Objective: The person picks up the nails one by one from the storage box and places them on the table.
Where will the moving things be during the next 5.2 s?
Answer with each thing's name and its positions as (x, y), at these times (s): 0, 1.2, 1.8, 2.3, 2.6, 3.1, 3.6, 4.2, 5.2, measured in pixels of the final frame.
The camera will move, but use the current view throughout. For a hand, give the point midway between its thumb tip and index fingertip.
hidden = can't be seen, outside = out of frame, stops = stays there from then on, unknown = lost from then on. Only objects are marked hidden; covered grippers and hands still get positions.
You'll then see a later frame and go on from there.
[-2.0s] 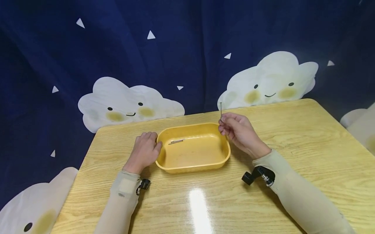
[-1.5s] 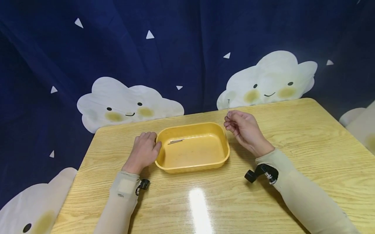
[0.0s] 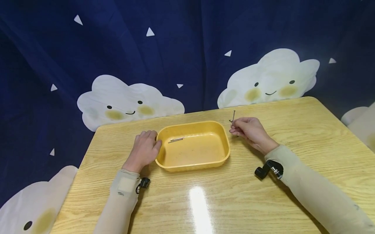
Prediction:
metal nail: (233, 118) (232, 128) (231, 129) (230, 129) (230, 129) (231, 130) (231, 132) (231, 132) hidden
right hand: (234, 125) (233, 132) (233, 133) (232, 133) (233, 133) (235, 131) (234, 125) (229, 120) (213, 122)

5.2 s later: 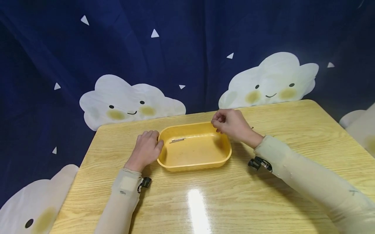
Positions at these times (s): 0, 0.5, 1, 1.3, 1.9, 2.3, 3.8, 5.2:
right hand: (215, 122) (210, 122) (204, 123) (201, 124) (196, 121) (193, 118) (181, 123) (182, 136)

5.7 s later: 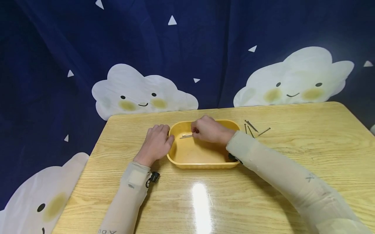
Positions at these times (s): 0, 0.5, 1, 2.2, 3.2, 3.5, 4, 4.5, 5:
right hand: (196, 133) (196, 134) (195, 136) (196, 138) (197, 138) (198, 139) (200, 140) (201, 140) (200, 137)

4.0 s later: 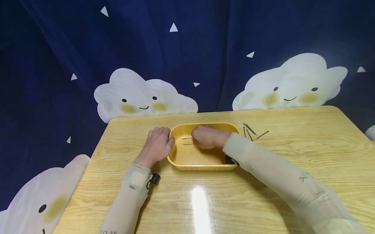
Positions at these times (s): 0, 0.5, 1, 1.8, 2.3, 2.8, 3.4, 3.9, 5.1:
metal nail: (190, 144) (191, 144) (190, 141) (192, 139) (194, 138) (197, 138) (200, 137) (203, 134) (212, 127)
right hand: (199, 142) (201, 142) (200, 139) (203, 137) (207, 137) (208, 138) (212, 137) (214, 136) (219, 135)

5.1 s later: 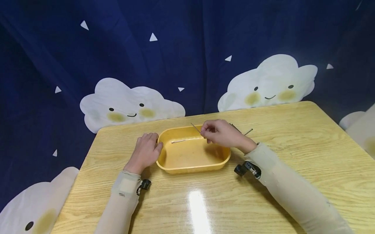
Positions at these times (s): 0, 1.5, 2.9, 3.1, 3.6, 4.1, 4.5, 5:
metal nail: (196, 129) (208, 123) (223, 120) (225, 118) (232, 117) (237, 115) (243, 114) (248, 114)
right hand: (204, 135) (213, 129) (226, 124) (229, 124) (234, 122) (239, 121) (244, 119) (249, 119)

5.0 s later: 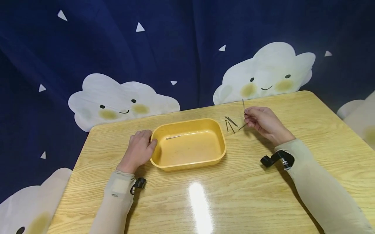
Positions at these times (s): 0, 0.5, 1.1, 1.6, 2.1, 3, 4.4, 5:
metal nail: (244, 108) (246, 110) (249, 115) (251, 117) (252, 120) (249, 123) stops
right hand: (245, 113) (248, 115) (251, 120) (253, 123) (254, 124) (254, 123) (250, 118) (240, 113)

